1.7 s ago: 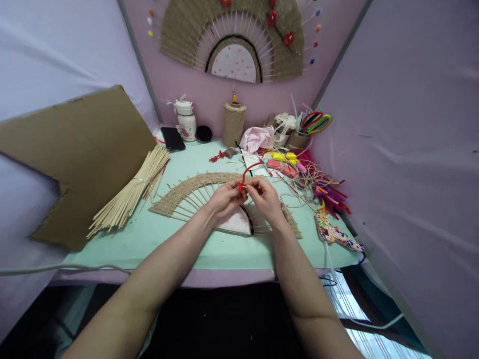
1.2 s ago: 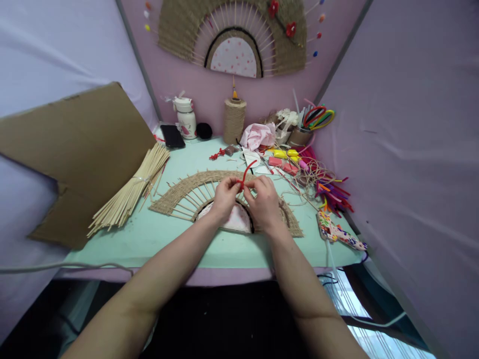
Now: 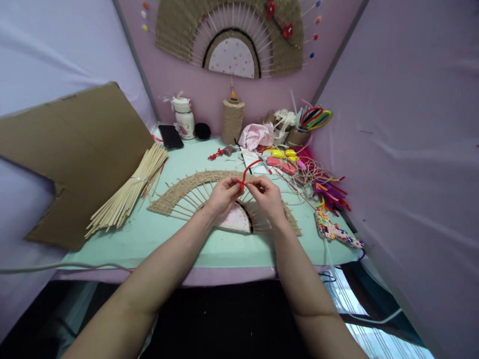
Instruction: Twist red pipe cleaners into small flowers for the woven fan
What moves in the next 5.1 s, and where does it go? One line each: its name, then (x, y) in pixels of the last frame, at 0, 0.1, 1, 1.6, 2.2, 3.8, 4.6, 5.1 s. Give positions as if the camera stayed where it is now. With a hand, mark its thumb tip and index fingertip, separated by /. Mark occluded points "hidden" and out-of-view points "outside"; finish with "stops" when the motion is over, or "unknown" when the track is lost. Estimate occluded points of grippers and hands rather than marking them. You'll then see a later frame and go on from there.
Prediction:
red pipe cleaner: (243, 179) (242, 179) (245, 185) (241, 184) (242, 191) (242, 190) (240, 192) (244, 188)
left hand: (245, 183)/(240, 183) (244, 182)/(239, 181) (245, 187)/(243, 185) (245, 188)/(243, 186) (247, 193)/(246, 190) (240, 194)/(240, 187) (242, 192)/(239, 187) (247, 192)/(245, 190)

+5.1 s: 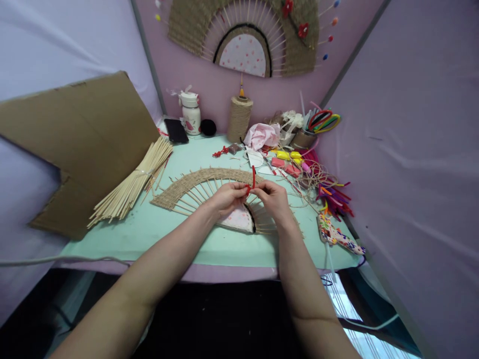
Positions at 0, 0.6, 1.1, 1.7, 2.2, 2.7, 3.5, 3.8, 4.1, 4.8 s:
left hand: (253, 191)/(250, 189) (249, 191)/(252, 191) (252, 185)/(249, 183) (248, 190)/(249, 191) (250, 183)/(247, 183) (247, 189)/(248, 189) (243, 180)/(243, 179) (242, 181)/(242, 180) (240, 182)/(241, 180) (243, 186)/(243, 179)
right hand: (251, 188)/(253, 192) (253, 189)/(256, 196) (255, 186)/(251, 180) (252, 190)/(252, 194) (253, 187)/(251, 179) (251, 188)/(251, 192) (251, 185)/(246, 182) (248, 187)/(242, 184) stops

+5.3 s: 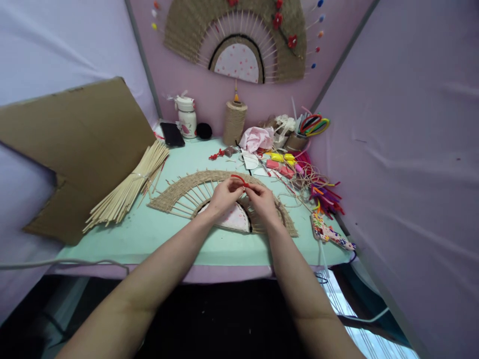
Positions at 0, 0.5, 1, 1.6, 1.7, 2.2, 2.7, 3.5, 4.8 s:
right hand: (245, 188)/(242, 185) (245, 189)/(240, 188) (247, 188)/(241, 194) (249, 184)/(243, 191) (249, 184)/(244, 185) (248, 186)/(246, 186) (251, 185)/(247, 184) (248, 191)/(246, 191) (246, 186)/(247, 189)

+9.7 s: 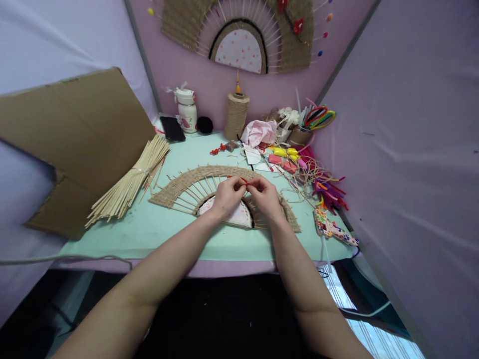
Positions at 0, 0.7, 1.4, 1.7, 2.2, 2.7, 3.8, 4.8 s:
left hand: (244, 186)/(247, 187) (244, 187)/(247, 186) (243, 187)/(246, 187) (244, 183)/(248, 180) (243, 186)/(248, 184) (247, 183)/(250, 180) stops

